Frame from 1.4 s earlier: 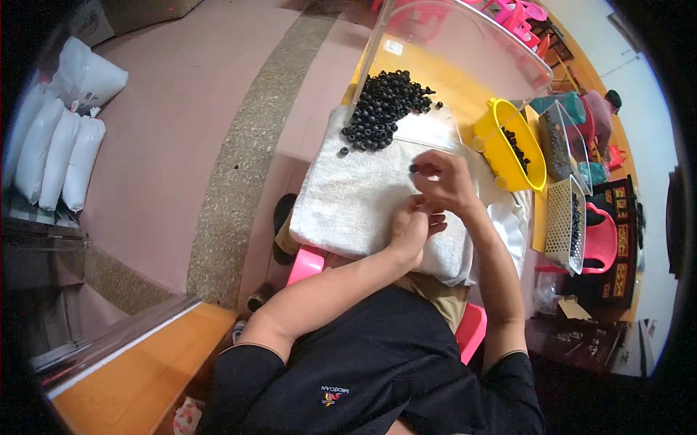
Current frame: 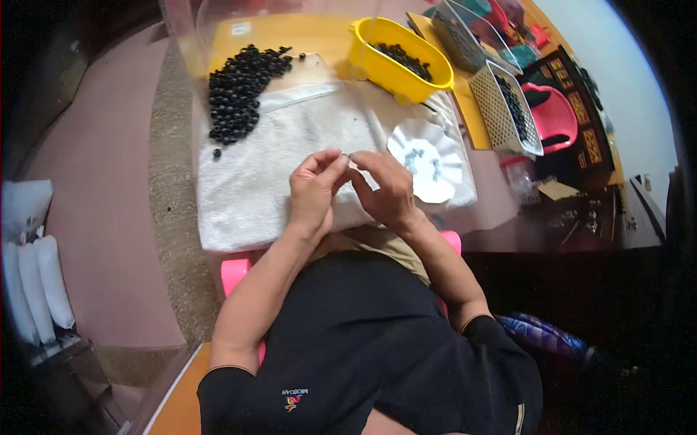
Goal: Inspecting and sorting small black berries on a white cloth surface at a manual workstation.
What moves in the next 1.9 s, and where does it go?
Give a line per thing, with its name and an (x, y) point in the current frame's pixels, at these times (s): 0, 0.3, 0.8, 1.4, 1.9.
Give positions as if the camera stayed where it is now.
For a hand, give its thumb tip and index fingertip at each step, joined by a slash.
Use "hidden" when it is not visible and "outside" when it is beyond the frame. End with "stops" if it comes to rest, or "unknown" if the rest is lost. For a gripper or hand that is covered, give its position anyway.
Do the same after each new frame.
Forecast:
small round black bead: (346, 156) (349, 158) (353, 162) (354, 163) (367, 172)
tiny pale blue piece: hidden hidden hidden (421, 171) (403, 171)
left hand: (343, 160)/(341, 152) (345, 162)/(342, 155) (349, 164)/(346, 158) (351, 165)/(349, 161) (363, 173)/(363, 165)
right hand: (362, 171)/(362, 160) (434, 174)/(434, 164) (421, 175)/(420, 167) (428, 175)/(425, 169) (409, 171)/(403, 165)

